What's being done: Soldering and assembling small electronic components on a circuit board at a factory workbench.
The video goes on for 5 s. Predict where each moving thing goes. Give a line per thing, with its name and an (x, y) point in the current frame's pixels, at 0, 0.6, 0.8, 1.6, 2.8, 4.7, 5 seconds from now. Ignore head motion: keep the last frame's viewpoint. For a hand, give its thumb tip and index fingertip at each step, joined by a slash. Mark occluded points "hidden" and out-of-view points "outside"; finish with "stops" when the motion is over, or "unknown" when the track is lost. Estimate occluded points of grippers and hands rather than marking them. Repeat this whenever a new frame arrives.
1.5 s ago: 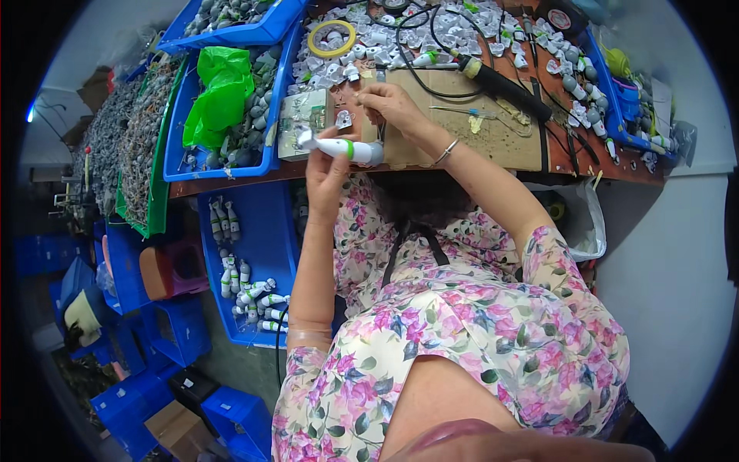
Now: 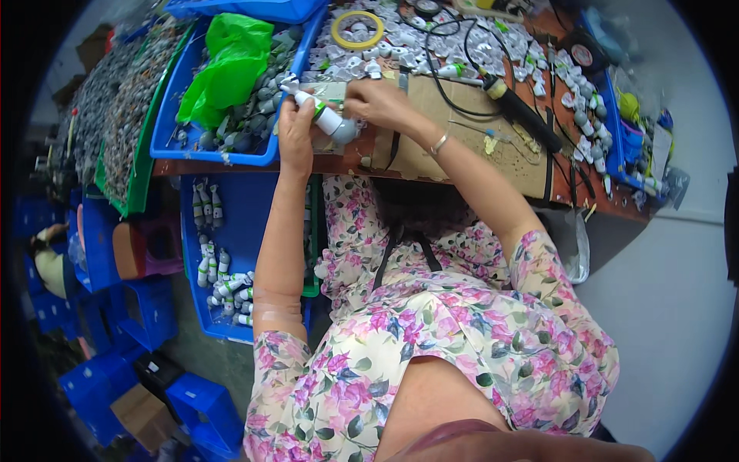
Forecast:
white toy body with green band: (316, 110) (343, 88) (318, 96) (301, 108) (445, 134) hidden (447, 145)
black electric screwdriver: (523, 114) (523, 114) (523, 114) (523, 114) (523, 108) (504, 92) (526, 94)
white plastic cover sleeve: (329, 120) (357, 97) (332, 105) (311, 121) (427, 143) (429, 157) (431, 149)
grey rounded toy base: (344, 132) (345, 121) (346, 118) (322, 138) hidden hidden hidden
left hand: (307, 99)/(311, 90) (309, 90)/(332, 85) (298, 94)/(312, 81) (285, 99)/(302, 82) (448, 151)/(438, 120) (435, 159)/(428, 137) (437, 159)/(432, 134)
right hand: (340, 103)/(349, 105) (348, 104)/(354, 96) (345, 93)/(348, 88) (427, 108)/(435, 103) (504, 110)/(518, 89) (451, 125)/(486, 60) (480, 108)/(507, 63)

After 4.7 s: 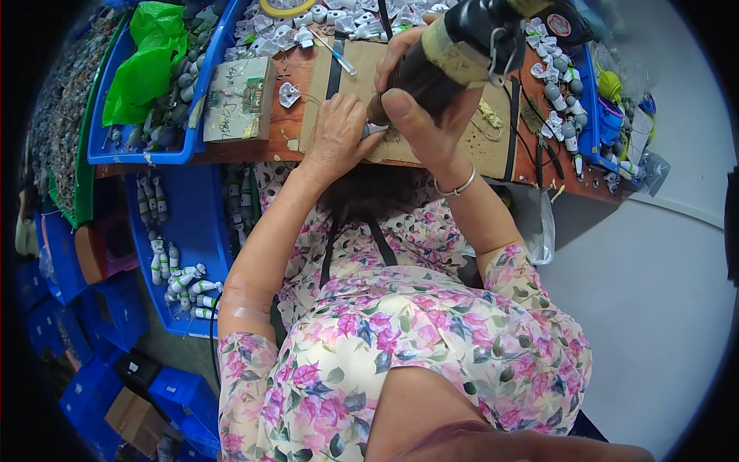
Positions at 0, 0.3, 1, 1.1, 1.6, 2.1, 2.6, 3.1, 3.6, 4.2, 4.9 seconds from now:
white toy body with green band: hidden (392, 117) (386, 112) (386, 112) (373, 89) (365, 77) (372, 81) (385, 73) (396, 74) stops
black electric screwdriver: (448, 55) (483, 59) (486, 60) (486, 63) (494, 82) stops
white plastic cover sleeve: (372, 131) (373, 122) (361, 123) (361, 123) (357, 101) (356, 97) (362, 102) (372, 92) (382, 92) stops
grey rounded toy base: hidden hidden (342, 129) (342, 129) (343, 113) (345, 114) (350, 120) (363, 105) (372, 106) (376, 98) (376, 101)
left hand: (377, 134)/(368, 109) (378, 134)/(371, 106) (366, 46)/(365, 38) (367, 47)/(367, 37) (365, 116)/(360, 92) (359, 115)/(349, 86) (369, 129)/(358, 89) (375, 118)/(366, 82) (96, 63)/(110, 64) (72, 264)/(80, 254) (139, 244)/(138, 245)
right hand: (373, 102)/(428, 15) (413, 77)/(458, 19) (461, 56)/(482, 40) (459, 59)/(481, 42) (461, 58)/(484, 41) (364, 103)/(368, 83) (366, 109)/(368, 81) (375, 97)/(372, 78) (385, 93)/(381, 81) (391, 84)/(385, 72) (390, 87)/(385, 75)

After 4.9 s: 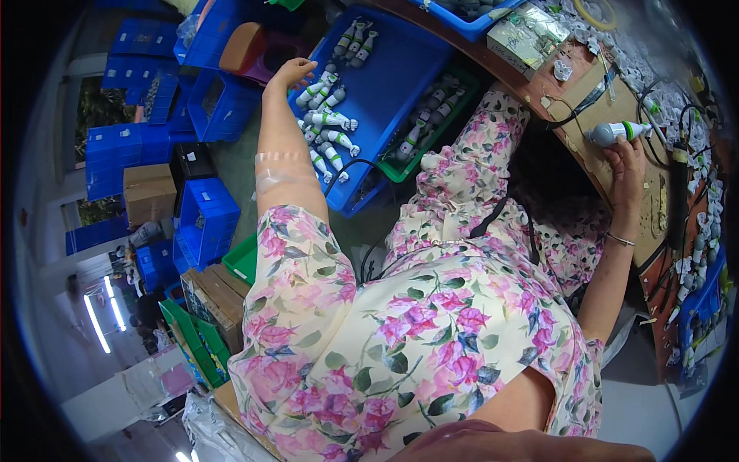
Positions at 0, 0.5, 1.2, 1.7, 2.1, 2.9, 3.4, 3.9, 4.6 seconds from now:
white toy body with green band: (626, 131) (622, 123) (617, 116) (616, 110) (625, 138) (618, 136) (618, 147) stops
black electric screwdriver: (679, 196) (679, 196) (679, 196) (679, 196) (679, 196) (692, 177) (704, 147) (695, 135) (693, 132)
white plastic cover sleeve: (615, 133) (615, 125) (614, 123) (613, 117) (598, 48) (583, 66) stops
grey rounded toy base: (602, 135) (596, 128) (590, 124) (588, 118) (585, 126) (590, 122) (588, 126) stops
left hand: (317, 63)/(312, 64) outside (599, 139)/(606, 114) (596, 133)/(604, 108) (591, 139)/(603, 116) (598, 134)/(607, 116) stops
right hand: (621, 134)/(620, 124) (614, 129)/(614, 119) (609, 120)/(612, 111) (609, 121)/(615, 115) (575, 65)/(585, 57) (679, 166)/(696, 169) (711, 136)/(713, 124) (695, 126)/(710, 114) (686, 125)/(703, 116)

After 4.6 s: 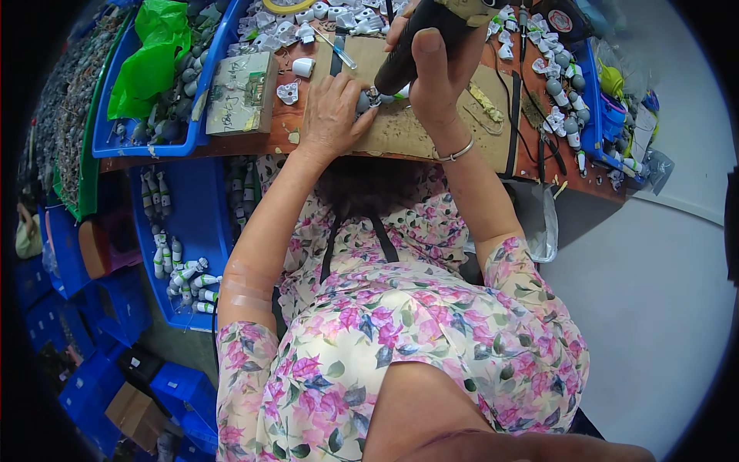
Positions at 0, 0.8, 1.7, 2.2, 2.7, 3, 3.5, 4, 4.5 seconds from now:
white toy body with green band: (398, 94) (398, 92) (392, 88) (395, 87) (401, 87) (416, 92) (423, 97) (399, 105) (396, 109)
black electric screwdriver: (430, 32) (453, 29) (478, 42) (493, 74) stops
grey rounded toy base: (361, 103) (360, 101) (360, 96) (379, 94) (382, 93) (385, 96) (392, 95) (358, 107) (355, 110)
left hand: (373, 108)/(363, 87) (373, 113)/(363, 86) (364, 111)/(355, 86) (381, 105)/(370, 82) (386, 106)/(373, 83) (389, 109)/(380, 90) (397, 115)/(393, 94) (363, 118)/(357, 93) (360, 123)/(352, 98)
right hand: (415, 34)/outside (429, 19)/outside (456, 42)/(474, 24) (391, 95)/(390, 87) (399, 71)/(404, 69) (394, 51)/(400, 49) (410, 52)/(414, 49) (447, 72)/(450, 72) (444, 74)/(450, 74)

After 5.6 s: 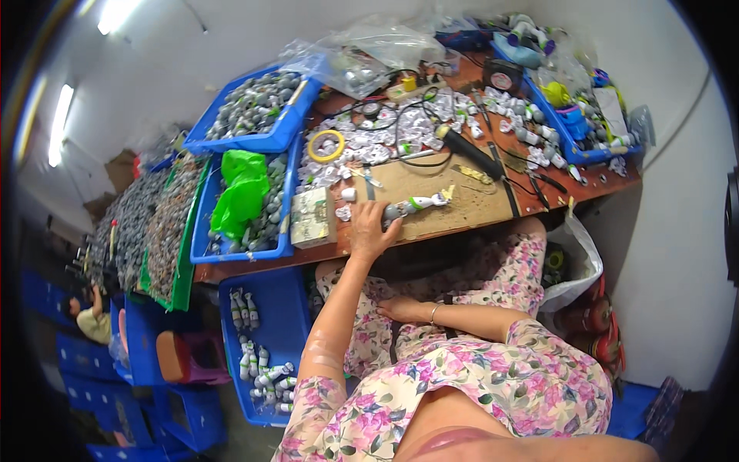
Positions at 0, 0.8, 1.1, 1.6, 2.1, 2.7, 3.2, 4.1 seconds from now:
grey rounded toy base: (391, 213) (385, 207) (388, 207) (389, 207) (387, 210) (386, 207) (377, 206) (393, 209)
left hand: (397, 220)/(388, 206) (393, 215)/(383, 200) (395, 215)/(387, 200) (398, 214)/(387, 200) (396, 217)/(385, 204) (395, 209)/(385, 197) (382, 206)/(375, 196) (408, 213)/(400, 197)
right hand: (376, 314)/(384, 312) (420, 273)/(420, 266) (410, 212)/(407, 191) (403, 212)/(400, 196) (401, 214)/(397, 197) (402, 210)/(400, 193) (401, 211)/(400, 188) (374, 180)/(376, 173)

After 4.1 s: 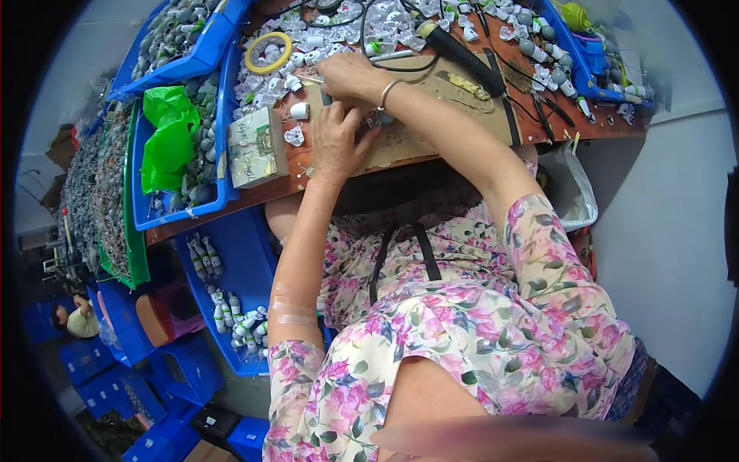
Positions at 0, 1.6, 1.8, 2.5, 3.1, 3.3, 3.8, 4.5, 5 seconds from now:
white toy body with green band: (386, 117) (386, 117) (386, 117) (392, 100) (391, 110) (393, 112) (399, 117) (399, 117) (390, 113)
small screwdriver with blue handle: (314, 80) (339, 82) (332, 108) (332, 108) (332, 108) (332, 108) (338, 109) (338, 98) (340, 109)
grey rounded toy base: (356, 125) (358, 128) (356, 129) (349, 126) (340, 142) (343, 140) (348, 146) (342, 140) (350, 145)
left hand: (375, 129)/(364, 109) (375, 130)/(360, 114) (371, 129)/(358, 112) (365, 125)/(354, 109) (355, 132)/(353, 130) (358, 132)/(354, 131) (362, 136)/(358, 135) (357, 132)/(353, 132) (357, 126)/(351, 130)
right hand: (330, 87)/(333, 78) (362, 68)/(362, 64) (350, 83)/(348, 72) (388, 111)/(390, 92) (387, 117)/(386, 102) (392, 121)/(387, 102) (363, 99)/(366, 92) (361, 102)/(366, 92) (381, 116)/(381, 103)

